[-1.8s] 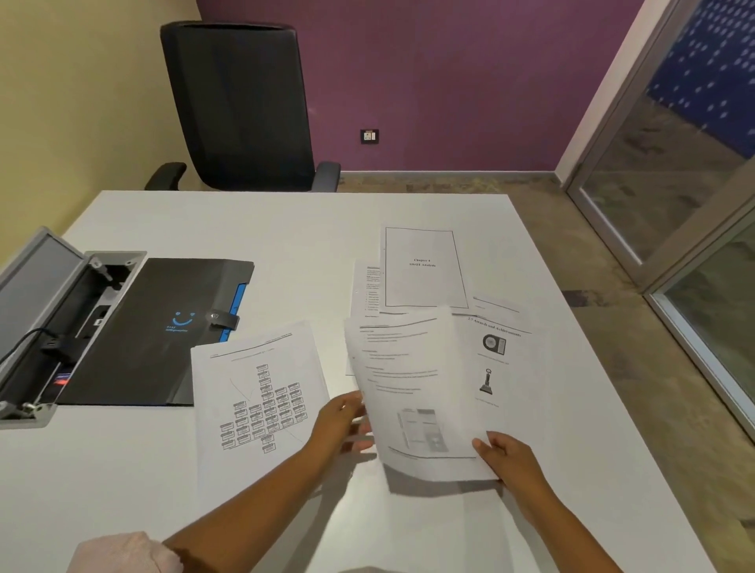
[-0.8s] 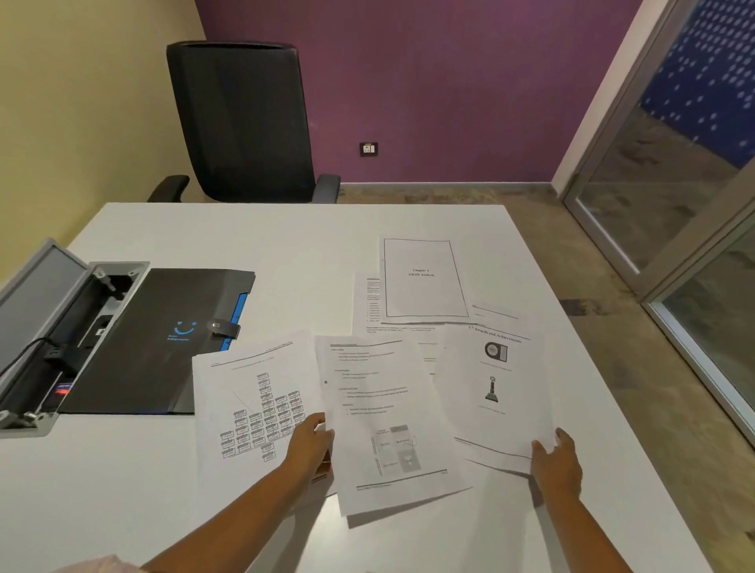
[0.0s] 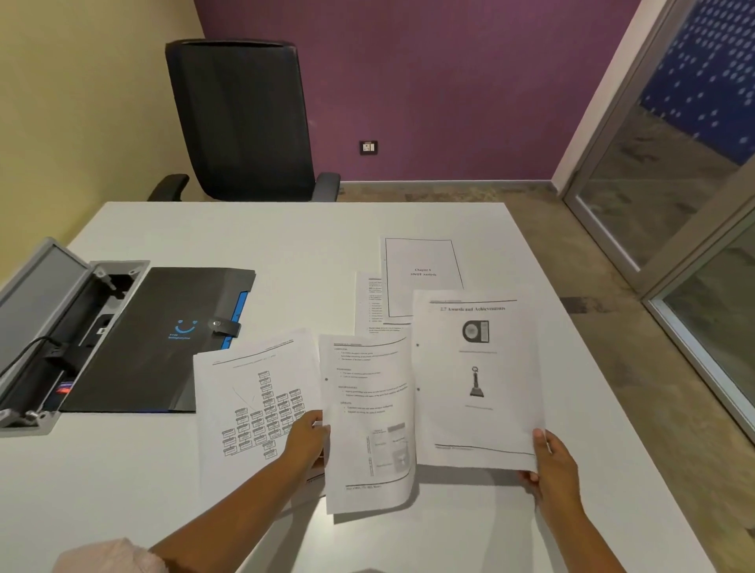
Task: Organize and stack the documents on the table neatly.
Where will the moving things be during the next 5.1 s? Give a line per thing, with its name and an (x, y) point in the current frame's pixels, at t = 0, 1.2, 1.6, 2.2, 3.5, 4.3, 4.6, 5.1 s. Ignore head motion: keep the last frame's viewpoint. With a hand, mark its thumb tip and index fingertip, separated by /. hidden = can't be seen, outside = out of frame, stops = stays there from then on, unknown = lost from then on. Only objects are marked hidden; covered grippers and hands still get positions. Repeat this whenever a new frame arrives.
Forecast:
awards sheet with trophy pictures: (477, 378) (386, 415) (385, 417) (411, 407) (426, 378) (424, 372) (408, 368) (296, 421)
left hand: (327, 429)/(334, 418) (326, 434)/(333, 430) (323, 437)/(332, 434) (341, 416)/(360, 406) (347, 398)/(357, 392) (346, 395)/(351, 399) (333, 388)/(340, 394) (223, 453)/(225, 453)
right hand: (539, 429)/(526, 430) (443, 447)/(439, 446) (442, 451)/(440, 449) (455, 428)/(461, 445) (460, 404)/(466, 388) (461, 393)/(467, 379) (445, 388)/(456, 374) (357, 440)/(360, 422)

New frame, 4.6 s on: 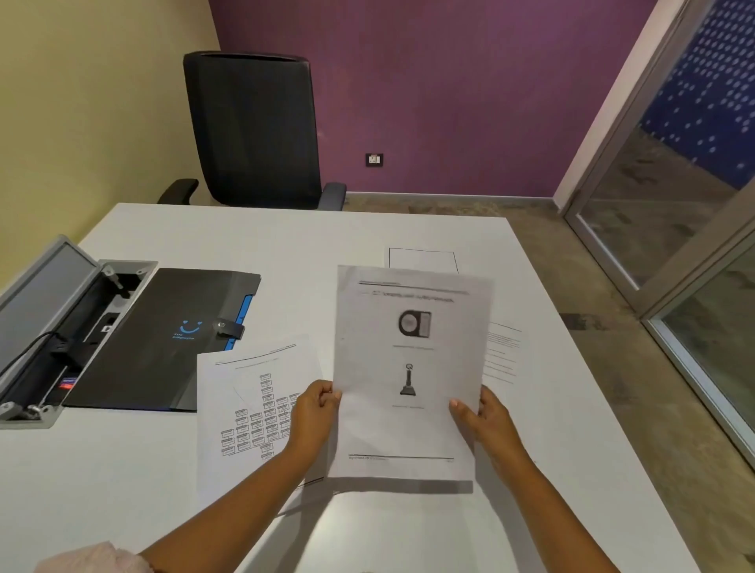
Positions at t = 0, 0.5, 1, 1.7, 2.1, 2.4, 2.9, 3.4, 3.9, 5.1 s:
awards sheet with trophy pictures: (409, 375) (295, 424) (300, 421) (322, 387) (322, 392) (313, 365) (307, 392) (301, 386) (291, 385) (291, 385)
text sheet with bullet list: (397, 340) (397, 340) (397, 340) (397, 340) (397, 340) (397, 340) (397, 340) (399, 340) (411, 368) (407, 386)
left hand: (335, 392)/(342, 397) (223, 453)/(224, 453) (250, 453)/(246, 450) (290, 433)/(284, 430) (281, 430)/(283, 431) (270, 420)/(260, 419) (261, 436)/(248, 440) (255, 429)/(241, 434) (251, 428)/(234, 428) (345, 441)/(349, 448)
right hand: (445, 395)/(456, 382) (356, 445)/(359, 428) (349, 463)/(350, 443) (355, 436)/(364, 418) (356, 436)/(370, 422) (350, 421)/(356, 407) (388, 392)/(392, 378) (413, 444)/(425, 417) (450, 451)/(462, 425) (448, 474)/(481, 433)

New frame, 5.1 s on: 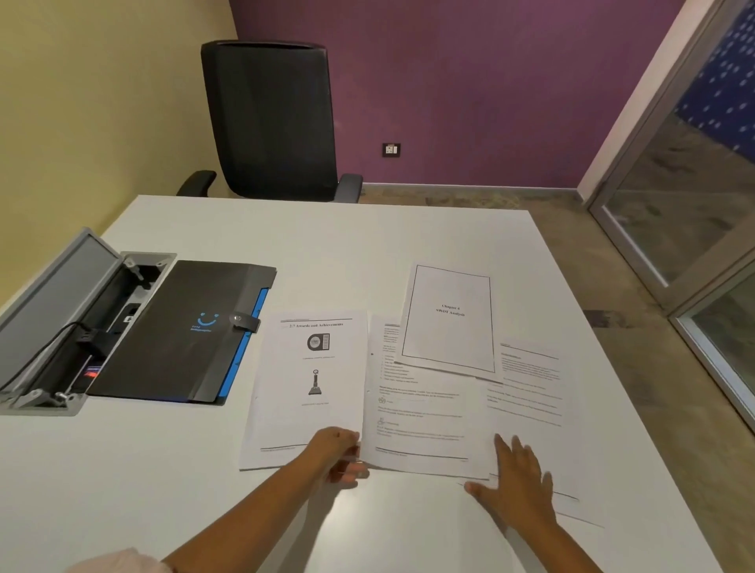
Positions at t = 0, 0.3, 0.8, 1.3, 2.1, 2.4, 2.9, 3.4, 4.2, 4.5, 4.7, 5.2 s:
text sheet with bullet list: (427, 396) (432, 394) (403, 399) (411, 408) (442, 327) (442, 303) (456, 291) hidden hidden hidden hidden hidden
text sheet with paragraphs: (531, 419) (531, 419) (515, 421) (555, 401) (374, 398) (377, 380) (396, 372) (414, 399) (366, 333) (358, 298) hidden hidden
bordered chapter title sheet: (449, 314) (449, 314) (449, 314) (449, 314) (449, 314) (449, 314) (449, 314) (471, 275) (456, 362) (465, 333) (449, 376) (470, 363)
left hand: (359, 439)/(363, 446) (370, 443)/(366, 453) (337, 446)/(337, 447) (344, 464)/(345, 458) (372, 424)/(368, 418) (363, 413)/(357, 409) (357, 409)/(360, 386) (380, 415)/(372, 425) (390, 410)/(386, 396) (392, 367)/(388, 348) (400, 354)/(396, 333) (416, 340)/(415, 321)
right hand: (464, 476)/(498, 434) (474, 469)/(502, 433) (510, 446)/(506, 444) (550, 347)/(552, 348) (416, 404)/(412, 395) (487, 345)/(490, 329) (497, 342)/(495, 310) (446, 357)/(438, 348) (496, 395)/(521, 386) (486, 355)/(502, 346) (486, 355)/(500, 335) (507, 339)/(508, 319)

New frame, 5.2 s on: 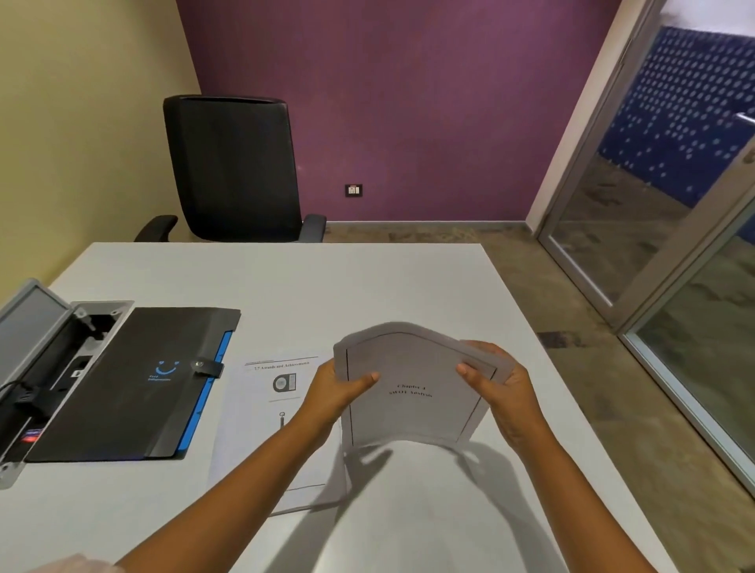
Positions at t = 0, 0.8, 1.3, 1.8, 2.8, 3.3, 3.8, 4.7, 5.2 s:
bordered chapter title sheet: (412, 390) (318, 406) (309, 422) (352, 378) (363, 388) (358, 454) (350, 447) (353, 426) (383, 411)
left hand: (378, 374)/(375, 355) (268, 420)/(262, 421) (260, 453)/(251, 453) (301, 411)/(294, 389) (329, 386)/(327, 375) (311, 440)/(315, 444) (351, 406)/(351, 407) (296, 502)/(289, 477) (333, 496)/(314, 449)
right hand: (459, 366)/(459, 347) (371, 417)/(376, 411) (354, 450)/(363, 452) (389, 428)/(389, 410) (392, 396)/(401, 391) (405, 444)/(391, 451) (395, 461)/(399, 451) (400, 468)/(404, 459) (424, 453)/(430, 448)

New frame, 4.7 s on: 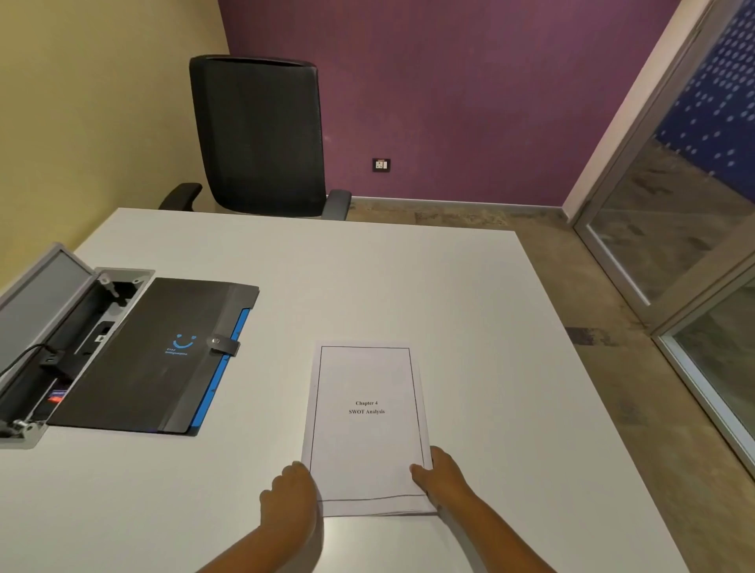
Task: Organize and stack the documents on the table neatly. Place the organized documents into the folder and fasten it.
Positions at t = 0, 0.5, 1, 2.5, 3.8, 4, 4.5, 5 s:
bordered chapter title sheet: (367, 417) (399, 403) (402, 387) (402, 409) (447, 399) stops
black and blue smiley folder: (158, 352) (158, 352) (158, 352) (158, 352) (175, 349) (220, 362) (286, 387) (320, 391)
left hand: (305, 491)/(300, 464) (343, 488)/(326, 438) (344, 418)/(334, 404) (353, 489)/(328, 431) (220, 414)/(215, 384) (261, 406)/(268, 365) (290, 437)/(319, 381) (305, 522)/(348, 433)
right hand: (413, 467)/(418, 457) (440, 453)/(446, 448) (440, 456)/(440, 429) (425, 473)/(435, 457) (503, 438)/(497, 460) (498, 447)/(493, 459) (489, 436)/(490, 423) (368, 434)/(351, 394)

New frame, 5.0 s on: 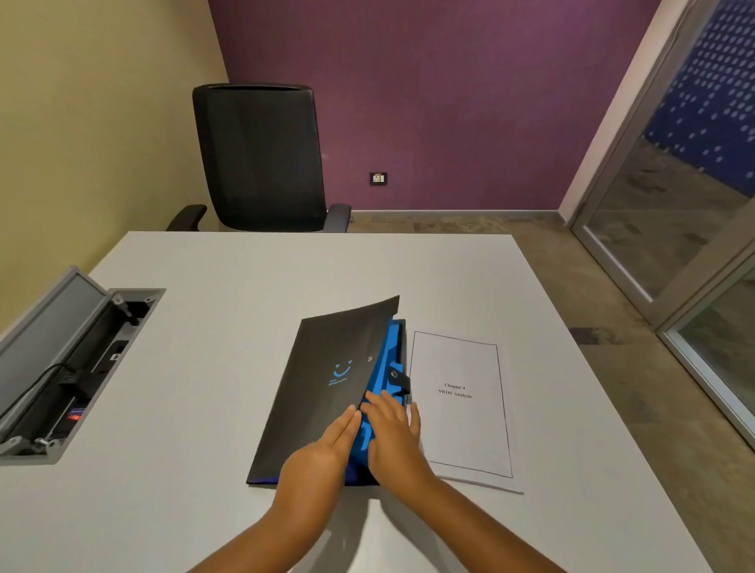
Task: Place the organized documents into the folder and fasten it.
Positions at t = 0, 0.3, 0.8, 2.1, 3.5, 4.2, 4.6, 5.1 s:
black and blue smiley folder: (330, 392) (331, 401) (319, 398) (326, 405) (341, 410) (380, 426) stops
left hand: (322, 520)/(359, 431) (325, 553)/(366, 448) (334, 462)/(335, 392) (338, 478)/(364, 431) (367, 446)/(370, 420) (411, 461)/(423, 433) (440, 487)/(414, 442) (367, 526)/(342, 443)
right hand: (378, 431)/(360, 395) (364, 409)/(360, 424) (347, 418)/(352, 399) (479, 448)/(476, 439) (510, 450)/(499, 427) (423, 425)/(422, 432) (407, 457)/(411, 450) (441, 448)/(445, 416)

